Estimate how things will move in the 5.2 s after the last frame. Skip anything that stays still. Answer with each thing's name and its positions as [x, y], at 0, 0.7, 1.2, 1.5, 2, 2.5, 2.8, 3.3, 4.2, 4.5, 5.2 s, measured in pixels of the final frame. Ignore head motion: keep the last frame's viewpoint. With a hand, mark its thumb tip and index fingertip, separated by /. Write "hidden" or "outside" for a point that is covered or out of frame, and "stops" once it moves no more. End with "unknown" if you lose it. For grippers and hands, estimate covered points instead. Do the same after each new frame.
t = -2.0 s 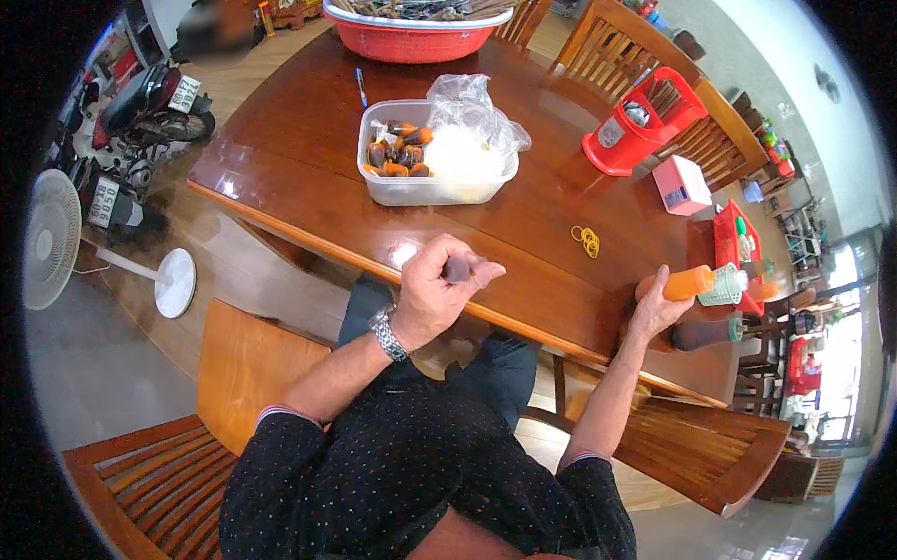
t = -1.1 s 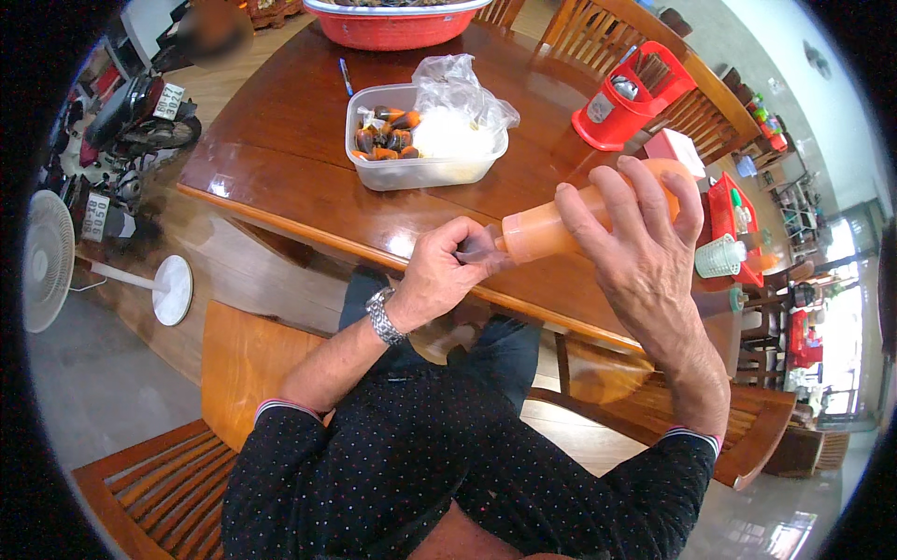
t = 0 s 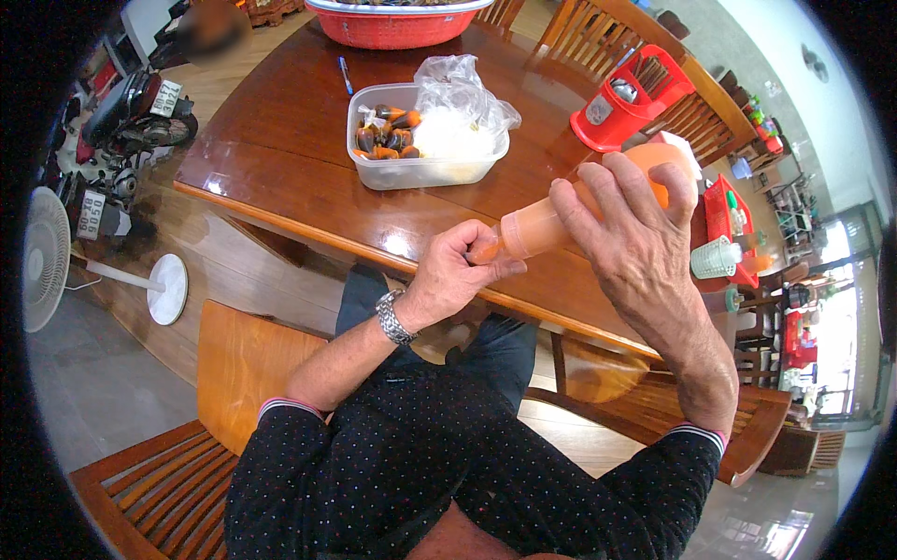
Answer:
orange sauce squeeze bottle: [593, 207] [585, 212] [662, 238] [672, 252] stops
small clear plastic sauce bag: [482, 251] [482, 245] [464, 235] [462, 232] [471, 241] [483, 239] [493, 243] [479, 243] [367, 244] [365, 227] [451, 201]
yellow rubber band: hidden hidden hidden hidden hidden hidden hidden hidden hidden [571, 192] [543, 206]
left hand: [515, 268]/[493, 256] [517, 261]/[498, 246] [508, 247]/[474, 246] [502, 244]/[483, 237] [515, 256]/[490, 249] [509, 256]/[499, 208] [488, 238]/[492, 226] [481, 259]/[483, 218] [373, 230]/[356, 230] [367, 211]/[349, 213] [448, 185]/[434, 178]
right hand: [593, 225]/[568, 187] [590, 221]/[578, 187] [645, 226]/[665, 226] [658, 236]/[681, 240] [511, 286]/[524, 231] [507, 236]/[505, 230] [513, 241]/[512, 235] [492, 243]/[495, 239] [569, 203]/[575, 204] [575, 189]/[581, 192] [552, 214]/[555, 207]

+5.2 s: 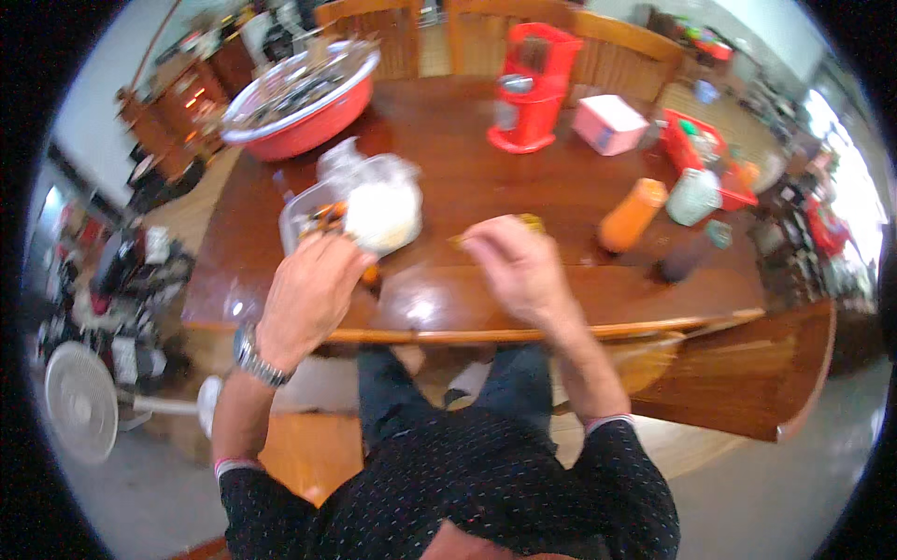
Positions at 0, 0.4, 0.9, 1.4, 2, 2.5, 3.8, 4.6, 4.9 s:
small clear plastic sauce bag: [370, 276] [438, 299] [439, 292] [439, 282] [438, 269] [438, 259] hidden [420, 299] [423, 299]
yellow rubber band: [458, 242] [450, 250] [439, 262] [446, 256] [457, 246] [446, 285] hidden [445, 285] [449, 283]
left hand: [361, 264]/[348, 263] [426, 287]/[429, 270] [397, 209]/[386, 219] [453, 245]/[437, 247] [432, 260]/[430, 260] [415, 229]/[417, 238] [396, 323]/[401, 324] [408, 304]/[406, 290] [409, 303]/[411, 284]
right hand: [469, 245]/[471, 237] [442, 280]/[446, 272] [466, 293]/[475, 322] [446, 211]/[430, 208] [491, 254]/[493, 260] [466, 328]/[450, 329] [398, 322]/[399, 333] [505, 287]/[493, 290] [516, 267]/[487, 270]

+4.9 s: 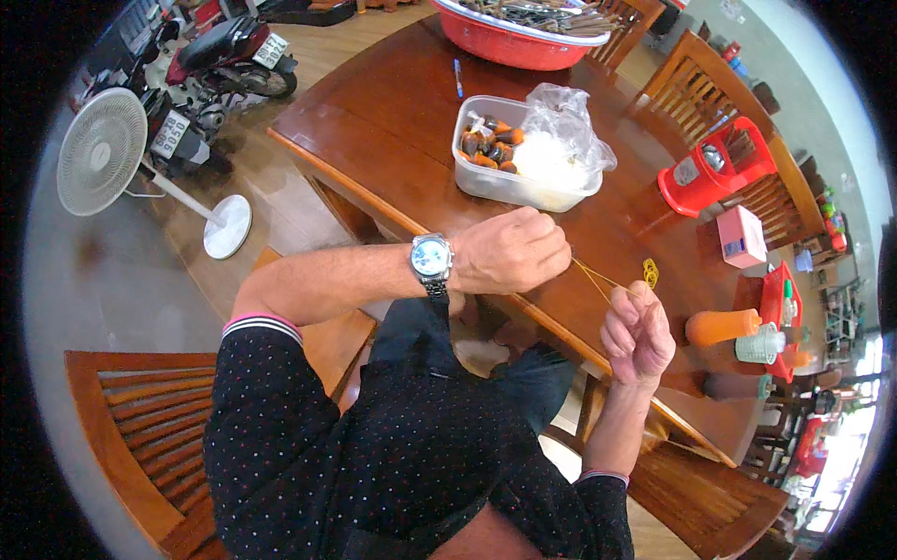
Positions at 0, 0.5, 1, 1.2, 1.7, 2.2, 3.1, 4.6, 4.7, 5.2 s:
small clear plastic sauce bag: [557, 273] [566, 278] [565, 268] [558, 265] [536, 265] [490, 135] hidden hidden hidden hidden
small clear plastic sauce bag: hidden hidden hidden hidden hidden hidden hidden [641, 224] [620, 242] [587, 264]
yellow rubber band: [594, 279] [576, 269] [557, 259] [559, 269] [543, 281] hidden hidden hidden hidden hidden
large crumpled clear plastic bag: [559, 137] [559, 137] [559, 137] [559, 137] [559, 137] [559, 137] [530, 129] [562, 146] stops
left hand: [540, 268]/[557, 254] [567, 256]/[566, 257] [562, 280]/[566, 270] [551, 278]/[559, 263] [537, 275]/[545, 256] [498, 144]/[498, 113] [510, 144]/[499, 148] [622, 255]/[623, 200] [630, 274]/[628, 227] [589, 256]/[594, 250]
right hand: [659, 309]/[633, 292] [543, 314]/[571, 253] [557, 313]/[568, 254] [550, 335]/[552, 283] [556, 307]/[550, 299] [620, 303]/[615, 295] [553, 152]/[558, 149] [678, 221]/[667, 202] [650, 241]/[642, 226] [591, 277]/[590, 272]

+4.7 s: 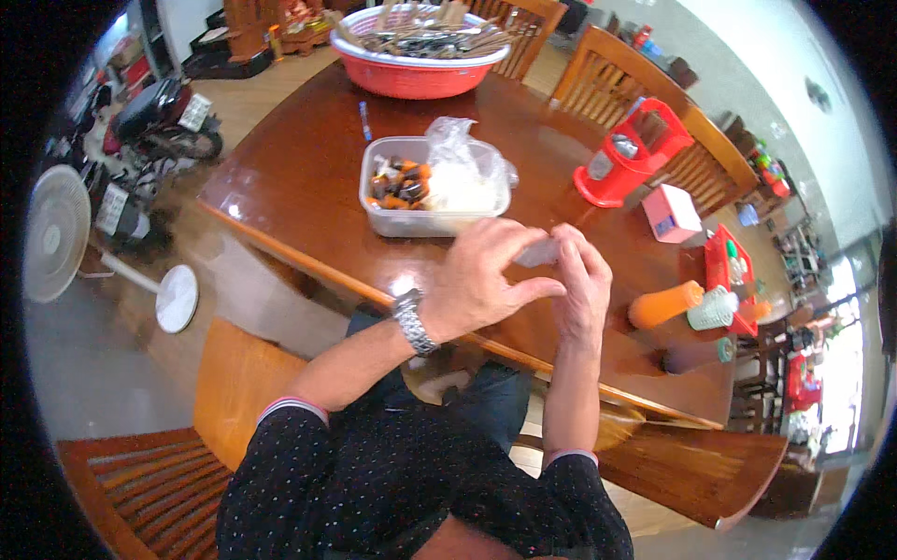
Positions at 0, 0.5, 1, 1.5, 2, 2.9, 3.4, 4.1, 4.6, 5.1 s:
small clear plastic sauce bag: [537, 252] [507, 281] [512, 284] [511, 298] [514, 305] [503, 315] [509, 310] [516, 285] [500, 297] [527, 287]
left hand: [549, 282]/[538, 238] [506, 273]/[511, 266] [507, 290]/[497, 283] [507, 301]/[502, 290] [503, 299]/[509, 289] [508, 306]/[514, 298] [508, 305]/[516, 286] [507, 280]/[521, 260] [506, 311]/[519, 293] [512, 286]/[518, 284]
right hand: [566, 245]/[557, 232] [515, 292]/[513, 287] [519, 312]/[537, 276] [522, 316]/[527, 298] [516, 327]/[523, 309] [518, 338]/[517, 317] [529, 320]/[524, 310] [505, 311]/[513, 278] [512, 320]/[510, 296] [533, 310]/[530, 294]

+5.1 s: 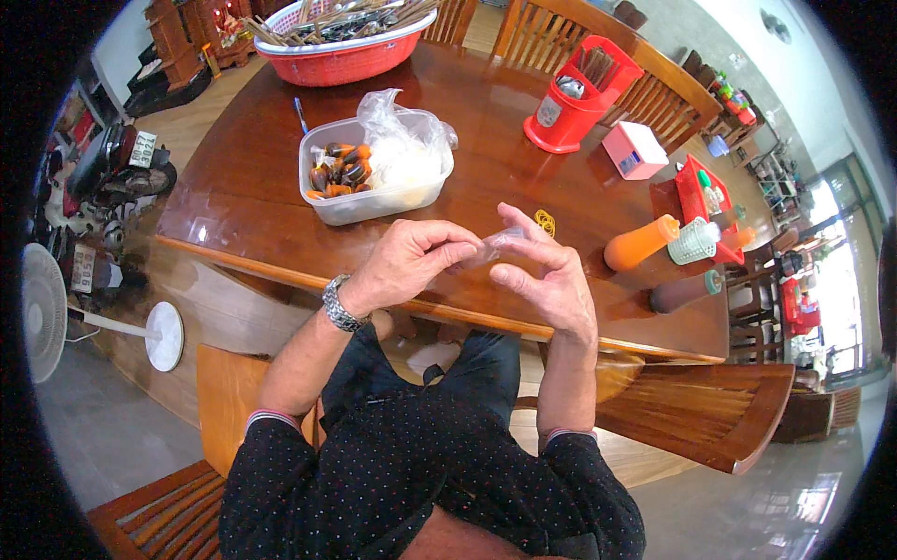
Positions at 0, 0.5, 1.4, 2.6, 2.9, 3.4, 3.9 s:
orange sauce squeeze bottle: [641, 244] [641, 244] [641, 244] [590, 228] [552, 223] stops
small clear plastic sauce bag: [485, 249] [480, 245] [471, 237] [440, 241] [446, 250] [454, 257] [459, 261]
left hand: [469, 251]/[476, 247] [485, 255]/[499, 217] [485, 242]/[466, 222] [473, 252]/[446, 243] [472, 262]/[448, 257] [482, 271]/[457, 261] [487, 275]/[458, 264]
right hand: [496, 272]/[490, 255] [482, 253]/[477, 244] [455, 273]/[465, 242] [600, 242]/[608, 201] [568, 234]/[545, 198] [571, 233]/[540, 200] [565, 236]/[530, 201]

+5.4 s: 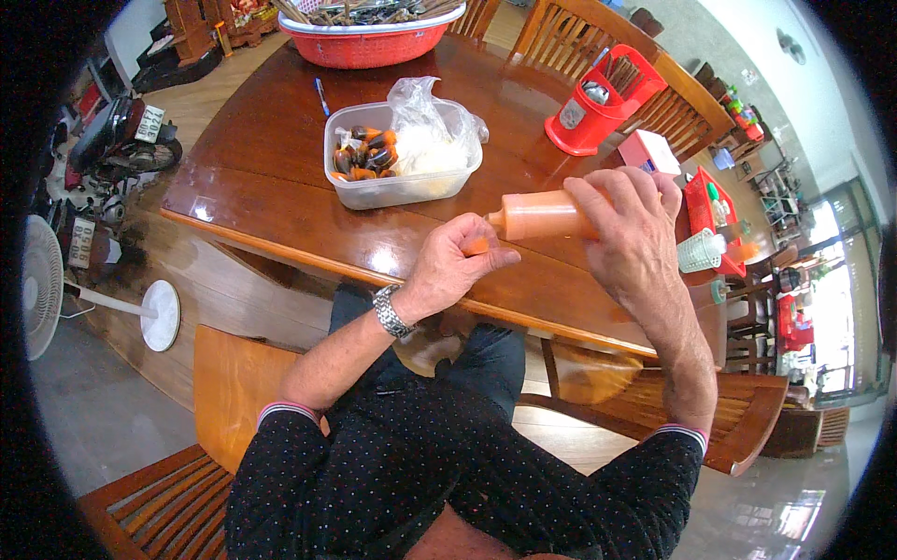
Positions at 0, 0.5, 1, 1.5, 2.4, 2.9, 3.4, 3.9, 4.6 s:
orange sauce squeeze bottle: [577, 213] [647, 227] stops
dark sauce bottle with teal cap: [699, 295] [699, 295] [699, 295] [698, 277] [585, 217] [582, 211] [593, 208] [594, 208] [694, 286]
small clear plastic sauce bag: [476, 242] [454, 244] [466, 251] [468, 256] [481, 261] [480, 261] [479, 257] [476, 250] [448, 236]
left hand: [513, 256]/[490, 250] [493, 248]/[470, 240] [497, 260]/[479, 246] [501, 258]/[481, 251] [511, 275]/[493, 259] [516, 276]/[496, 263] [515, 275]/[500, 258] [518, 266]/[494, 256] [493, 244]/[471, 236]
right hand: [591, 229]/[575, 184] [631, 218]/[645, 217] [667, 281]/[691, 303] [671, 267]/[704, 269] [604, 239]/[569, 199] [595, 235]/[564, 195] [603, 224]/[575, 189] [606, 215]/[578, 183] [679, 270]/[695, 275]

